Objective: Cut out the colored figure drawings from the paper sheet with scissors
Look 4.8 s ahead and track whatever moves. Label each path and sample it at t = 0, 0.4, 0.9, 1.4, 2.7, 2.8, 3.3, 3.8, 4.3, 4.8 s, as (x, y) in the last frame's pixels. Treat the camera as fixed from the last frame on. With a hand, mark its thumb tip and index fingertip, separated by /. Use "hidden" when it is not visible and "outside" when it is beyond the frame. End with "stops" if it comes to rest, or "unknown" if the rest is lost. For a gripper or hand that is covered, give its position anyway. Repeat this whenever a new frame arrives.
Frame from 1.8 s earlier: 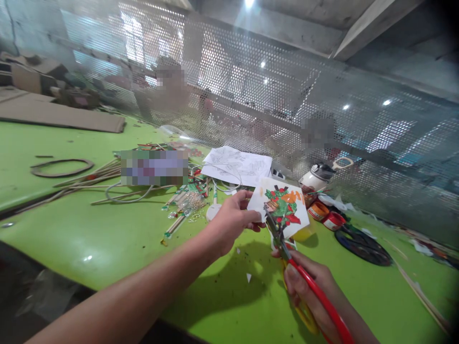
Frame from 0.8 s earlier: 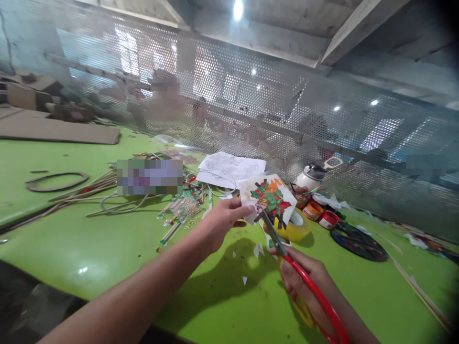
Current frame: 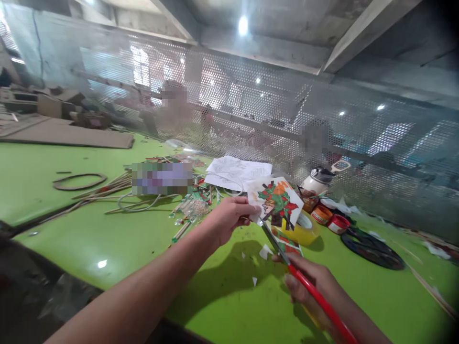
paper sheet with colored figure drawing: (276, 202) (276, 204) (278, 204) (278, 204) (277, 204) (277, 204) (278, 204) (277, 204) (276, 207) (268, 192)
left hand: (263, 211)/(261, 212) (263, 212)/(261, 212) (264, 211)/(260, 215) (264, 211)/(259, 216) (267, 211)/(259, 216) (267, 212)/(258, 215) (268, 212)/(260, 216) (264, 212)/(259, 216) (263, 213)/(257, 218) (260, 202)/(258, 206)
right hand: (281, 272)/(270, 262) (286, 278)/(277, 265) (288, 282)/(278, 268) (286, 282)/(278, 266) (286, 282)/(274, 270) (286, 282)/(273, 269) (284, 282)/(273, 270) (287, 279)/(276, 270) (283, 282)/(277, 273) (285, 287)/(274, 269)

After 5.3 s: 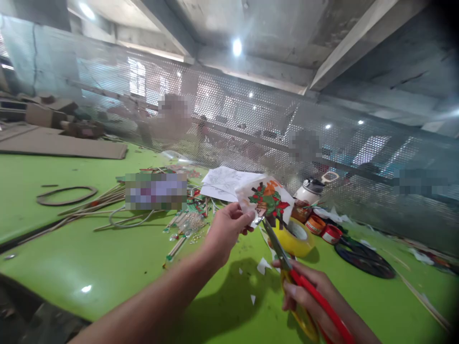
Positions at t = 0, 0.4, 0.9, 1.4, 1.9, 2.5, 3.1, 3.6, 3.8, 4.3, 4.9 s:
paper sheet with colored figure drawing: (267, 199) (261, 196) (265, 199) (259, 197) (262, 202) (262, 198) (263, 196) (266, 197) (269, 198) (252, 195) (250, 197)
scissors with red and yellow handles: (293, 279) (286, 279) (286, 282) (285, 284) (285, 282) (288, 286) (291, 283) (287, 281) (289, 280) (289, 277) (287, 277)
left hand: (259, 213)/(256, 215) (256, 210)/(253, 210) (263, 217)/(259, 218) (260, 215)/(255, 217) (253, 217)/(251, 221) (249, 213)/(251, 210) (252, 214)/(254, 214) (260, 216)/(261, 218) (263, 217)/(261, 218) (260, 216)/(257, 214) (264, 221)/(260, 216)
right hand: (284, 283)/(273, 266) (280, 286)/(268, 270) (279, 284)/(266, 272) (273, 286)/(264, 273) (274, 288)/(268, 268) (278, 292)/(267, 274) (281, 288)/(270, 271) (278, 280)/(269, 269) (279, 278)/(269, 269) (278, 274)/(269, 266) (275, 278)/(269, 267)

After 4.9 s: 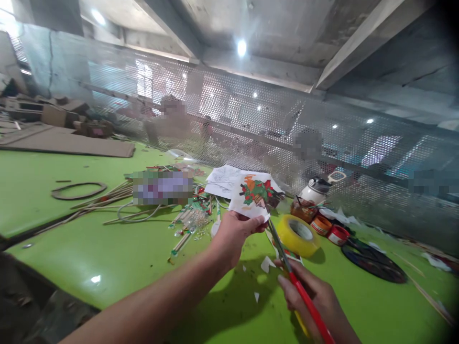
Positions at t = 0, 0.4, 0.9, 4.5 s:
paper sheet with colored figure drawing: (255, 194) (254, 194) (257, 195) (281, 199)
left hand: (269, 218)/(265, 214) (267, 218)/(263, 215) (269, 220)/(264, 216) (293, 221)/(294, 220)

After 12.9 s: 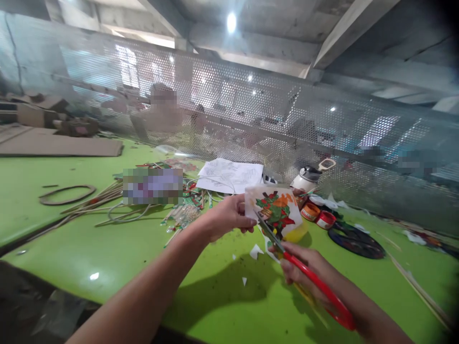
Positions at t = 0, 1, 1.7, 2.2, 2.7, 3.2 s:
paper sheet with colored figure drawing: (274, 210) (277, 219) (274, 225) stops
scissors with red and yellow handles: (290, 260) (299, 265) (300, 270) (301, 273) stops
left hand: (262, 225)/(260, 217) (263, 238)/(259, 233) (259, 245)/(258, 239) (265, 246)/(259, 241) (263, 239)/(260, 237) (262, 241)/(258, 241)
right hand: (275, 264)/(268, 254) (295, 272)/(282, 255) unknown

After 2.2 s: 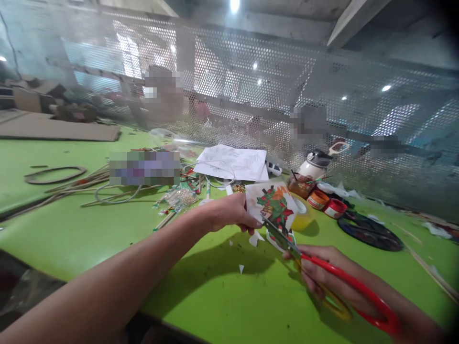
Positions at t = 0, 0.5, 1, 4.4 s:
paper sheet with colored figure drawing: (273, 206) (277, 205) (277, 208) (280, 222)
scissors with red and yellow handles: (306, 262) (305, 260) (306, 262) (313, 273)
left hand: (264, 230)/(258, 225) (263, 223)/(259, 221) (261, 225)/(256, 225) (259, 239)/(256, 236)
right hand: (297, 261)/(285, 259) (298, 260)/(284, 261) (299, 263)/(283, 260) (308, 282)/(303, 257)

